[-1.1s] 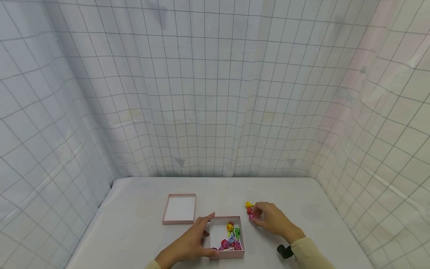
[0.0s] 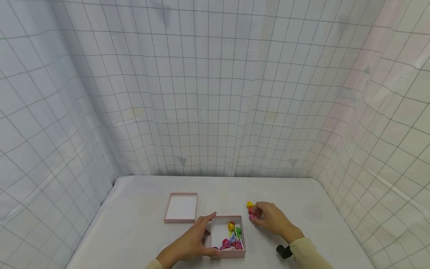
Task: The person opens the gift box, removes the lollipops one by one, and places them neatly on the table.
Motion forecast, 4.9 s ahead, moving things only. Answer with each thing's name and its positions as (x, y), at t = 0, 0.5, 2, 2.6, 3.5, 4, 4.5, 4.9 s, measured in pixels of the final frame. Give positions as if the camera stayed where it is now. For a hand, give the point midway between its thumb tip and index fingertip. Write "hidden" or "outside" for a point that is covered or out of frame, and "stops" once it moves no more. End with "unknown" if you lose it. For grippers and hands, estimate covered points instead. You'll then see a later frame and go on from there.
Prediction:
pink lollipop: (239, 246) (239, 246) (239, 246) (239, 246) (238, 245) (238, 244) (238, 239) (238, 230)
right hand: (245, 217) (246, 217) (231, 222) (226, 233) (228, 239) (230, 240) (230, 235) (234, 229)

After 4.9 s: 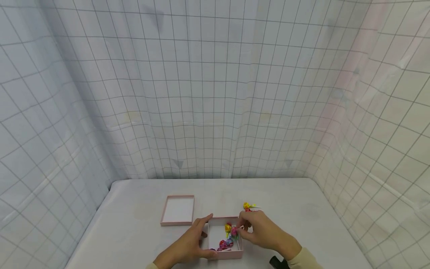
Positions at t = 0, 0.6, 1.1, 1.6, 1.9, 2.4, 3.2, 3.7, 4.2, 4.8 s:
pink lollipop: (234, 231) (237, 225) (245, 220) (251, 220) (251, 223) stops
right hand: (230, 230) (239, 226) (248, 223) (252, 223) (252, 225) (252, 226) (252, 225) (252, 226) (252, 223) (241, 222)

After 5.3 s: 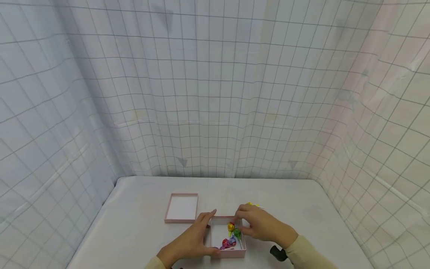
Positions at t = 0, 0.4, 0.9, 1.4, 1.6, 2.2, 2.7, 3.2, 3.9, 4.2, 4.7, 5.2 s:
reddish-pink lollipop: (226, 243) (226, 243) (226, 243) (224, 244) (224, 243) (225, 238) (224, 234) (224, 228) (229, 219) (234, 216) (240, 215) (246, 216)
right hand: (229, 226) (221, 233) (216, 241) (215, 245) (216, 244) (216, 241) (216, 235) (216, 229) (221, 221) (225, 219) (231, 216) (238, 217)

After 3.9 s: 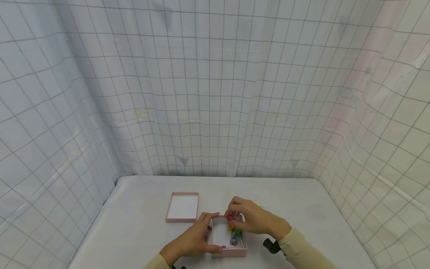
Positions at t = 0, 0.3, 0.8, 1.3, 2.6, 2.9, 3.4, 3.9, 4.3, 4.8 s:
reddish-pink lollipop: (230, 218) (235, 216) (241, 214) (247, 215) (253, 226) (254, 229) stops
right hand: (221, 220) (226, 219) (232, 215) (239, 216) (246, 228) (246, 231) (247, 232) (247, 233) (247, 232) (247, 228)

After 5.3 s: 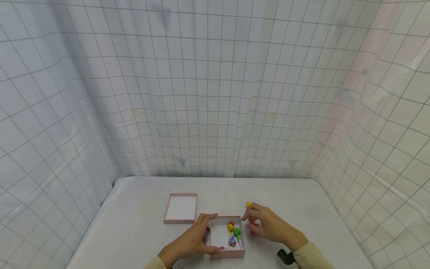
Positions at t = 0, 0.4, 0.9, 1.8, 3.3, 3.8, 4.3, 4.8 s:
pink lollipop: (222, 248) (222, 248) (222, 248) (222, 248) (222, 236) (223, 231) (225, 226) (229, 223)
right hand: (238, 224) (232, 223) (224, 231) (213, 246) (214, 237) (215, 232) (216, 228) (220, 225)

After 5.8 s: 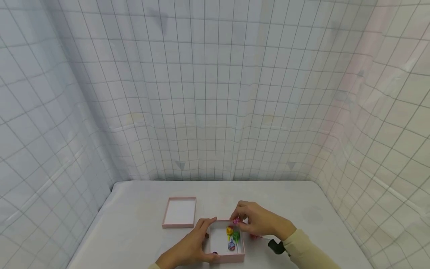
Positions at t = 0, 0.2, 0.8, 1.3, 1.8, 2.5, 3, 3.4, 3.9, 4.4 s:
pink lollipop: (236, 221) (238, 220) (244, 217) (250, 213) (256, 210) (264, 208) (269, 207) stops
right hand: (227, 223) (228, 223) (234, 219) (241, 214) (247, 211) (255, 208) (259, 208) stops

